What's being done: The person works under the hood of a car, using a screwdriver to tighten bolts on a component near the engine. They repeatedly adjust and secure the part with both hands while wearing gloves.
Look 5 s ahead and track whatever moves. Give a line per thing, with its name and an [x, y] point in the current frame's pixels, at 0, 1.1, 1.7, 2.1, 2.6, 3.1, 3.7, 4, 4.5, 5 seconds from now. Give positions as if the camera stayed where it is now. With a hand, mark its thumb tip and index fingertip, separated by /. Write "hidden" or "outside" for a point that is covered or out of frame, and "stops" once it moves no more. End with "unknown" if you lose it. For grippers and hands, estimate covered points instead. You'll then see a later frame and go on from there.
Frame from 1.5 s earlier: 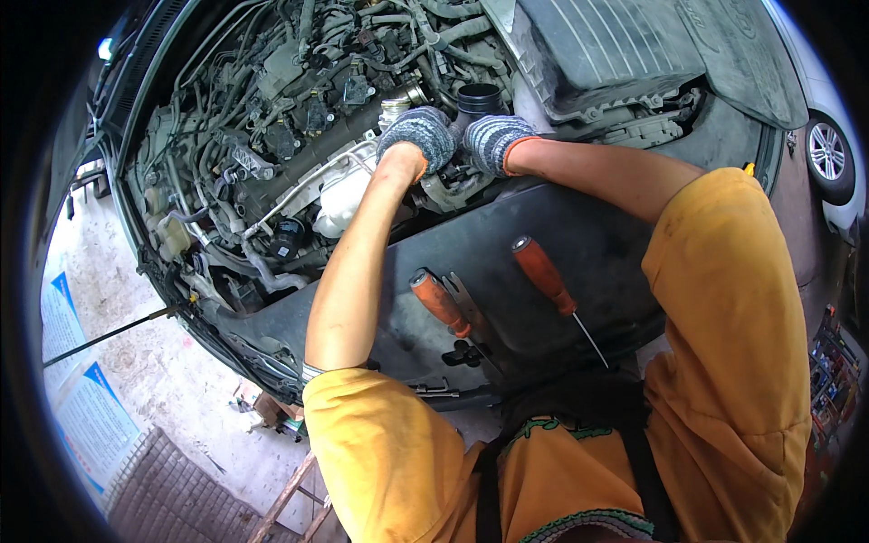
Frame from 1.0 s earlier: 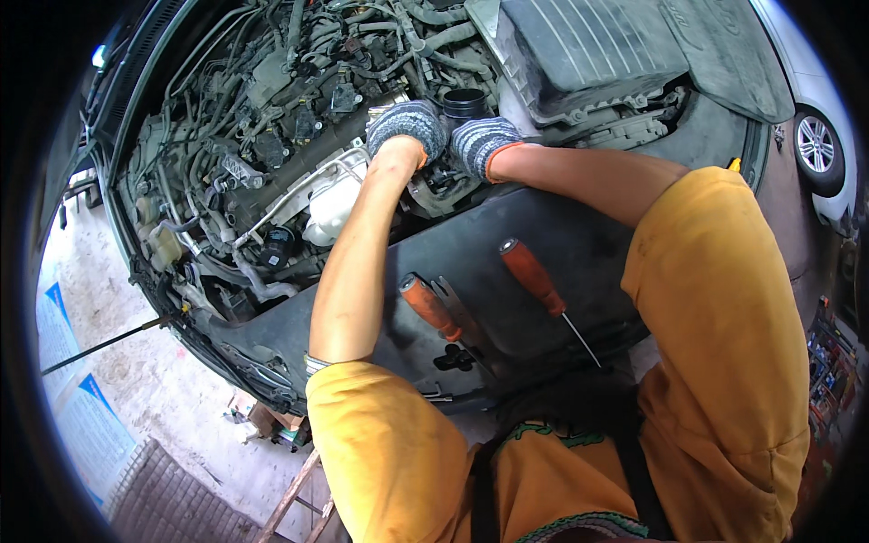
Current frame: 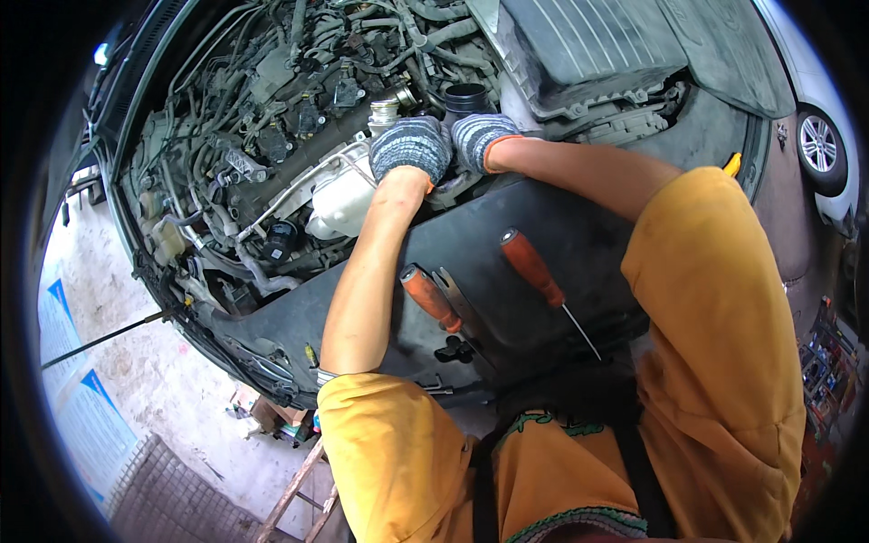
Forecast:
left hand: [442, 130]/[430, 138] [477, 196]/[463, 192] [462, 186]/[468, 192] [464, 185]/[471, 190] [466, 193]/[462, 188] [438, 170]/[437, 170] [438, 134]/[432, 123] [435, 135]/[433, 125] [430, 134]/[434, 124] [434, 120]/[439, 114]
right hand: [464, 148]/[469, 144] [469, 184]/[473, 170] [470, 175]/[477, 167] [470, 174]/[473, 165] [469, 175]/[473, 165] [459, 166]/[461, 157] [467, 144]/[463, 138] [466, 139]/[466, 137] [478, 175]/[477, 169] [478, 193]/[472, 179]

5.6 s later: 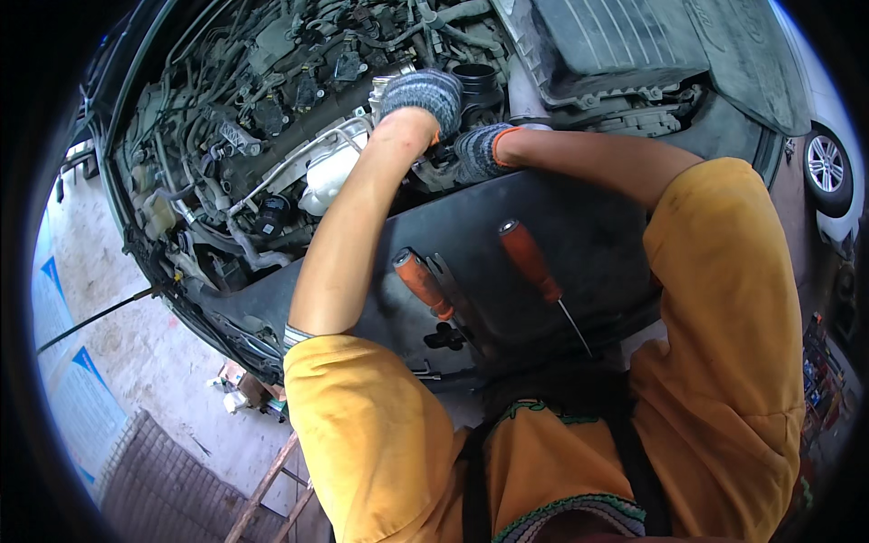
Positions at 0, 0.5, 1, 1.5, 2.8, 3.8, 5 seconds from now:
screwdriver with a long silver shaft and dark handle: hidden hidden hidden [464, 156] [486, 132] [487, 132] [508, 123]
left hand: [440, 107]/[438, 102] [474, 161]/[463, 152] [479, 175]/[472, 174] [440, 183]/[442, 181] [349, 195]/[341, 190] [358, 186]/[352, 184] [358, 185]/[352, 180]
right hand: [460, 184]/[466, 165] [476, 164]/[479, 152] [480, 160]/[483, 150] [473, 164]/[473, 151] [501, 131]/[503, 127] [501, 132]/[502, 125] [522, 123]/[537, 126]

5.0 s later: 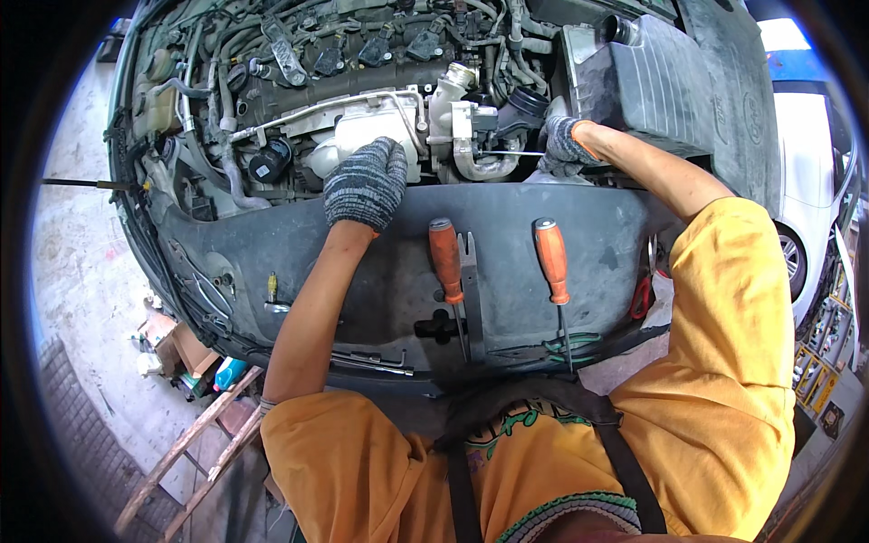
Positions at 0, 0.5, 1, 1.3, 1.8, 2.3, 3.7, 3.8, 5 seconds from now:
left hand: [397, 152]/[385, 149] [398, 154]/[385, 153] [405, 150]/[393, 149] [399, 153]/[388, 152] [397, 153]/[387, 151] [483, 83]/[474, 83] [480, 69]/[471, 64] [480, 70]/[472, 64] [474, 64]/[465, 60]
right hand: [535, 156]/[547, 162] [539, 159]/[544, 156] [538, 161]/[543, 159] [530, 168]/[531, 166] [549, 171]/[545, 169] [542, 167]/[545, 170] [545, 159]/[546, 156] [545, 159]/[546, 157] [558, 161]/[540, 156]

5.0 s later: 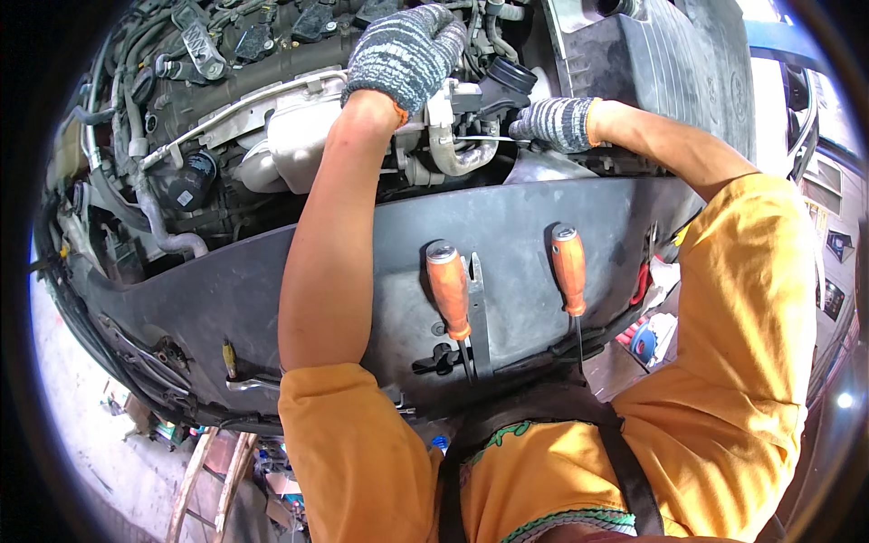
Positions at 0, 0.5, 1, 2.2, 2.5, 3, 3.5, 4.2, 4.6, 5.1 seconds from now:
left hand: [455, 28]/[438, 24] [456, 31]/[440, 24] [459, 31]/[443, 26] [466, 39]/[452, 30] [521, 115]/[510, 102] [499, 144]/[492, 140] stops
right hand: [538, 142]/[516, 137] [533, 144]/[523, 141] [513, 143]/[514, 152] [538, 155]/[524, 142] [536, 151]/[535, 141] [531, 153]/[532, 144] [516, 140]/[520, 145] [503, 133]/[511, 135] [503, 134]/[514, 138] [512, 137]/[513, 131]

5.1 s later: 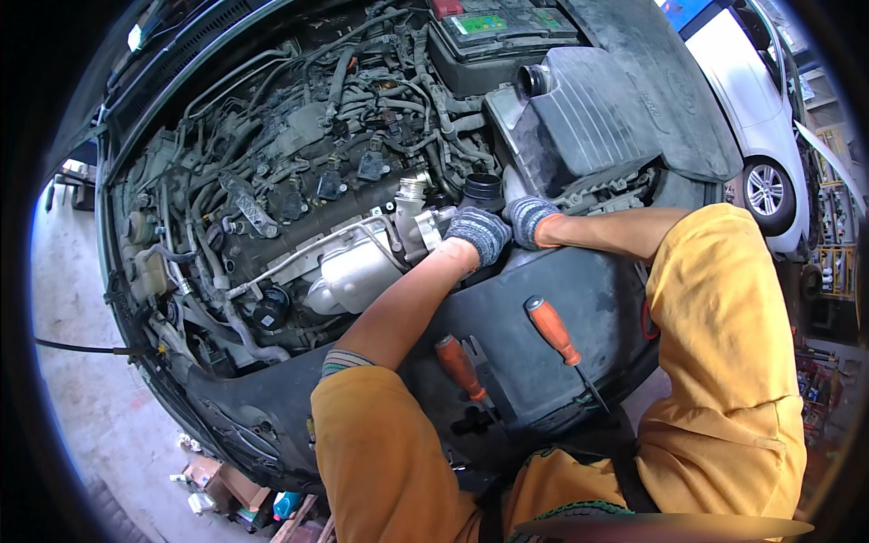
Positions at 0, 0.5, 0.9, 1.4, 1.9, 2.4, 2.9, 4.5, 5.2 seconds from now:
screwdriver with a long silver shaft and dark handle: hidden hidden hidden hidden hidden [515, 223] [493, 238] stops
left hand: [494, 237]/[492, 238] [492, 241]/[489, 242] [492, 240]/[490, 240] [495, 240]/[493, 239] [493, 237]/[493, 236] [505, 227]/[505, 224] [408, 167]/[403, 158] [401, 160]/[396, 155] [399, 160]/[394, 157]
right hand: [509, 230]/[511, 224] [524, 228]/[521, 227] [525, 234]/[524, 231] [528, 234]/[527, 234] [516, 232]/[515, 232] [519, 229]/[518, 224] [516, 235]/[515, 231] [519, 233]/[513, 227] [520, 229]/[518, 227]

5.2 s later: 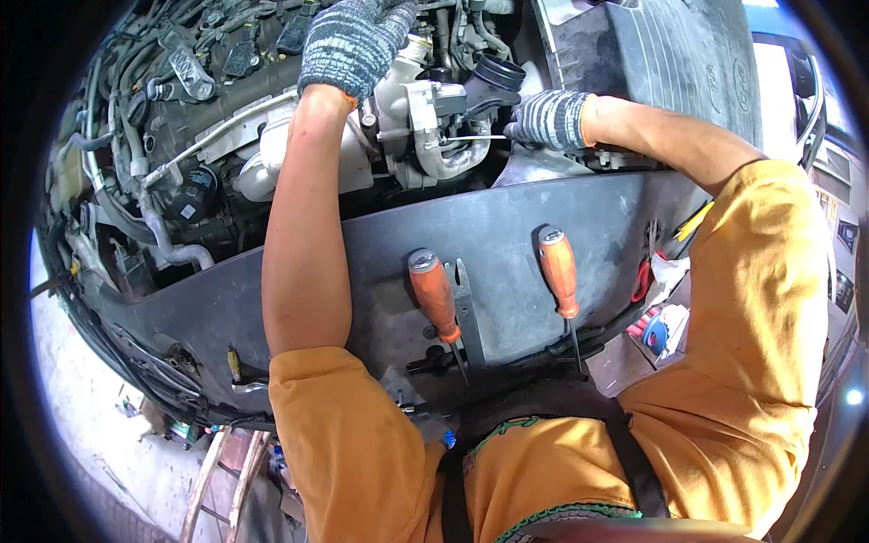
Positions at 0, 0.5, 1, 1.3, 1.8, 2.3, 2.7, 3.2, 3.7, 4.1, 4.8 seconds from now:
screwdriver with a long silver shaft and dark handle: [489, 137] [486, 142] [488, 139] [492, 139] [480, 139] [489, 140] [495, 142] [491, 139] [498, 139] [516, 138] hidden
left hand: [409, 8]/[402, 5] [417, 13]/[410, 5] [409, 5]/outside [416, 6]/outside [421, 9]/outside [419, 2]/outside [498, 94]/[508, 75] [509, 130]/[517, 111] [508, 122]/[519, 111] stops
right hand: [525, 137]/[521, 134] [528, 147]/[528, 142] [531, 141]/[527, 138] [530, 139]/[530, 135] [519, 136]/[514, 131] [501, 125]/[501, 122] [515, 77]/[504, 88] [498, 111]/[488, 107] [513, 146]/[505, 147] [511, 135]/[520, 147] [503, 139]/[504, 139]

